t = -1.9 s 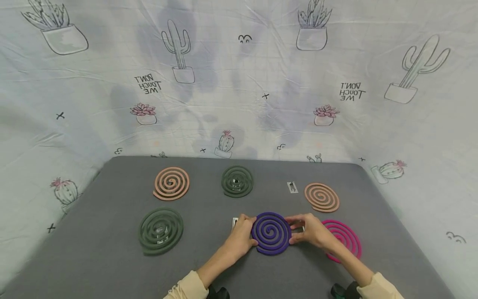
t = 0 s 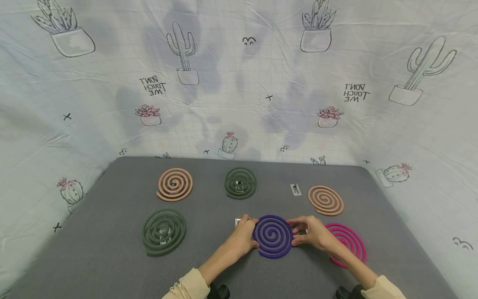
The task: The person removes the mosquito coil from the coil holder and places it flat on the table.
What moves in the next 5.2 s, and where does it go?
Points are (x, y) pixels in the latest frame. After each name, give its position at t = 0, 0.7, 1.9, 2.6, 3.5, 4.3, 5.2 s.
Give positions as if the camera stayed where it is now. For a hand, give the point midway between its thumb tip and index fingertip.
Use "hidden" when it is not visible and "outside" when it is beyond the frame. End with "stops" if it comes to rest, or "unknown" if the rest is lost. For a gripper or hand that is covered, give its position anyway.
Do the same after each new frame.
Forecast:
left hand: (256, 235) (256, 234) (254, 228) (223, 179) (225, 180) stops
right hand: (288, 236) (287, 236) (293, 231) (264, 189) (256, 183) stops

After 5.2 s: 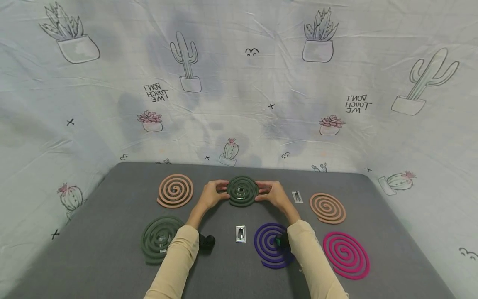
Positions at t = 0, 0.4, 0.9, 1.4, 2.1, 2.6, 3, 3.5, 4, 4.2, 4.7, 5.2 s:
green mosquito coil: (242, 191) (242, 190) (242, 189) (243, 187) (246, 187) (252, 189) (257, 194) (264, 193) (270, 192) (271, 193) (272, 197) (272, 198)
left hand: (226, 190) (226, 190) (226, 189) (227, 186) (230, 186) (236, 189) (241, 194) (248, 193) (254, 193) (255, 193) (256, 197) (256, 198)
right hand: (253, 192) (253, 192) (253, 190) (254, 188) (259, 187) (265, 189) (270, 194) (277, 194) (283, 194) (284, 194) (285, 197) (286, 199)

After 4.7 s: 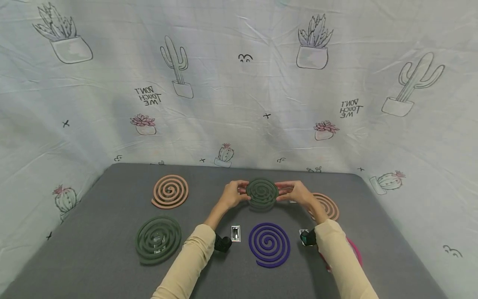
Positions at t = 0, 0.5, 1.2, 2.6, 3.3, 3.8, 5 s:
green mosquito coil: (262, 193) (262, 194) (262, 196) (261, 201) stops
left hand: (247, 192) (247, 193) (247, 194) (247, 200) (247, 201) (247, 202) (142, 231)
right hand: (275, 194) (276, 195) (275, 196) (275, 201) (274, 202) (274, 203) (216, 222)

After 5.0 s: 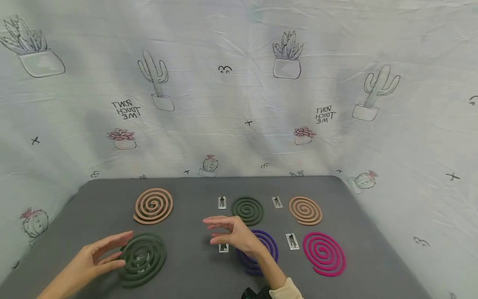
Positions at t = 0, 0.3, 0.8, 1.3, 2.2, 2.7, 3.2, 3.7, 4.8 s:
green mosquito coil: (143, 259) (143, 259) (143, 259) (141, 259) (142, 261) (142, 262) (141, 260) (141, 258) (157, 249)
left hand: (124, 249) (108, 261) (111, 263) (117, 261) (118, 263) (115, 265) (114, 261) (115, 261) (133, 250)
right hand: (204, 233) (181, 245) (161, 256) (155, 260) (154, 258) (155, 258) (154, 257) (155, 256) (173, 248)

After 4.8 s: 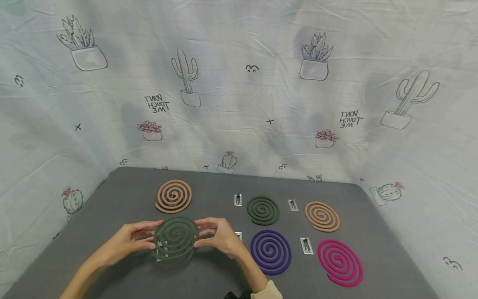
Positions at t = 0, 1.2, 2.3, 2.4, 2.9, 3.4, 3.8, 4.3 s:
green mosquito coil: (176, 238) (196, 243) (198, 248) stops
left hand: (155, 235) (178, 241) (180, 249) stops
right hand: (191, 237) (211, 244) (213, 248) stops

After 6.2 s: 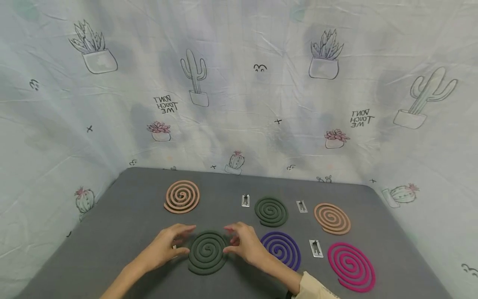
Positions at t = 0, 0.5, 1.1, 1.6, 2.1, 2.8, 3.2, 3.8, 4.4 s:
tan mosquito coil: (182, 197) (182, 197) (182, 197) (182, 197) (184, 204) (183, 204) (184, 203) (186, 200) (192, 202)
left hand: (190, 242) (168, 211) (165, 198) (162, 195) (164, 203) (165, 203) (165, 203) (167, 201) (173, 204)
right hand: (221, 242) (208, 213) (200, 196) (198, 194) (196, 202) (194, 204) (194, 204) (198, 202) (204, 202)

